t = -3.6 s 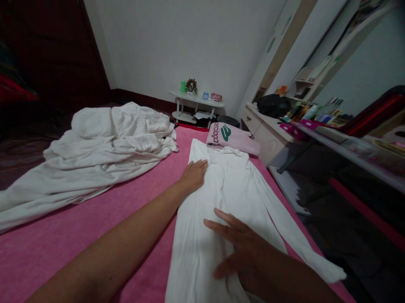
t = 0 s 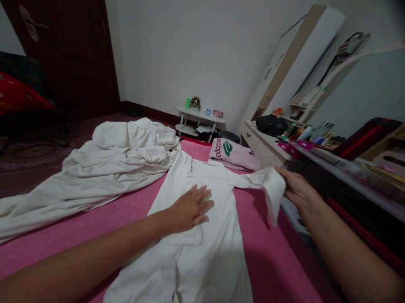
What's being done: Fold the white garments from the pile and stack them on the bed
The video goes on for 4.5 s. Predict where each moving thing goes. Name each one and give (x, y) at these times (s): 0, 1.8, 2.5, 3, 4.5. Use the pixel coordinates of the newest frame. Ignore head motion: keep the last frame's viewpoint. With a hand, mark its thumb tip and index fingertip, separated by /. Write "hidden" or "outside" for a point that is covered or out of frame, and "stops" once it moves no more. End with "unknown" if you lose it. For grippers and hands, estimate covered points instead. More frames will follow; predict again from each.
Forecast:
white long-sleeved shirt: (199, 231) (181, 228) (173, 226) stops
left hand: (209, 220)/(215, 204) (186, 228)/(192, 218) (160, 177)/(164, 166) (162, 150)/(164, 150) (165, 199)/(171, 197)
right hand: (268, 166)/(262, 171) (211, 181)/(210, 175) (186, 180)/(191, 168) (187, 181)/(191, 169) (198, 181)/(193, 177)

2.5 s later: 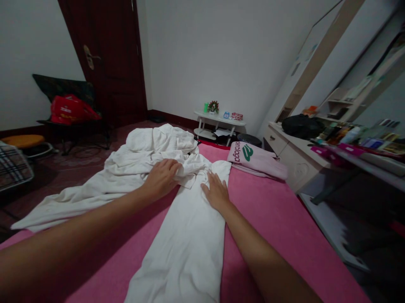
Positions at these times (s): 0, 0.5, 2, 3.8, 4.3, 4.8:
white long-sleeved shirt: (190, 229) (190, 229) (190, 231) (190, 239) (190, 233) (190, 235)
left hand: (179, 179)/(183, 169) (181, 154)/(183, 154) (183, 201)/(188, 199) (186, 276)/(188, 268) (189, 208)/(188, 208) (199, 206)/(206, 205)
right hand: (203, 183)/(208, 172) (204, 185)/(208, 174) (215, 186)/(210, 182) unknown

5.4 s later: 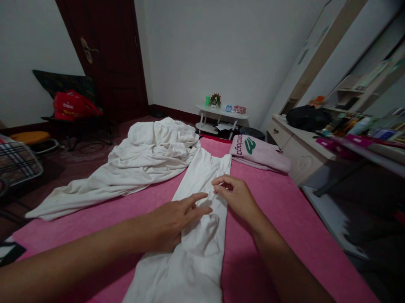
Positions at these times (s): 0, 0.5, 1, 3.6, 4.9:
white long-sleeved shirt: (193, 227) (191, 223) (191, 224) (223, 191) (222, 192)
left hand: (178, 236)/(213, 213) (197, 186)/(196, 199) (198, 194)/(194, 201) (193, 201)/(201, 205) (224, 195)/(220, 175)
right hand: (216, 187)/(212, 185) (212, 200)/(207, 171) (209, 187)/(212, 206) (252, 212)/(241, 203) (223, 176)/(227, 166)

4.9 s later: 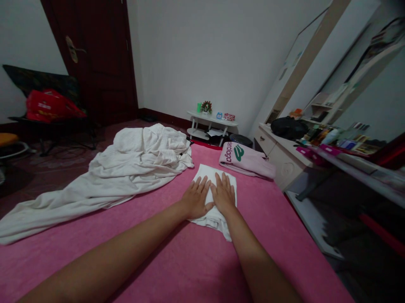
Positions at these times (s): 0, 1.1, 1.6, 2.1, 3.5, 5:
white long-sleeved shirt: (212, 200) (214, 195) (217, 136) (246, 151) (247, 155) (247, 155)
white buttoned top: (111, 184) (111, 184) (111, 184) (111, 184) (116, 185) (177, 201)
left hand: (214, 203)/(210, 182) (210, 210)/(210, 190) (198, 187)/(199, 175) (204, 190)/(202, 177) (163, 164)/(160, 148) (169, 178)/(161, 175)
right hand: (213, 184)/(217, 173) (214, 180)/(215, 174) (230, 128)/(235, 125) (257, 148)/(269, 146) (218, 187)/(219, 180) (222, 183)/(220, 182)

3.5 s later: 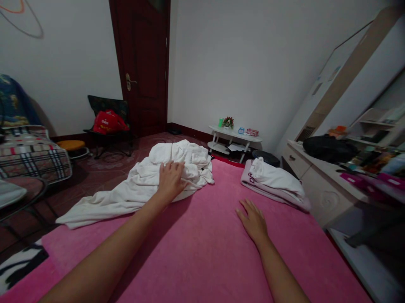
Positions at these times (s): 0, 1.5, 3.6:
white buttoned top: (146, 192) (195, 216) (205, 214)
left hand: (187, 178)/(186, 163) (192, 193)/(185, 189) (189, 164)/(185, 159)
right hand: (239, 209)/(240, 201) (244, 207)/(242, 204) (289, 203)/(306, 192)

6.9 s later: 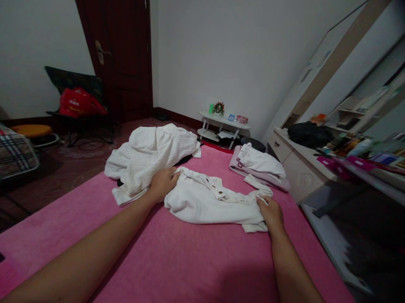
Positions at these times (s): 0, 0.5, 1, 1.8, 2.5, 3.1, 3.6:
left hand: (179, 173)/(177, 175) (179, 173)/(178, 175) (179, 173)/(177, 176) (179, 173)/(178, 174) (180, 173)/(178, 175) (176, 165)/(177, 168) unknown
right hand: (257, 197)/(256, 198) (258, 197)/(257, 198) (258, 198)/(256, 198) (258, 197)/(257, 198) (258, 196)/(257, 198) (261, 193)/(262, 192) unknown

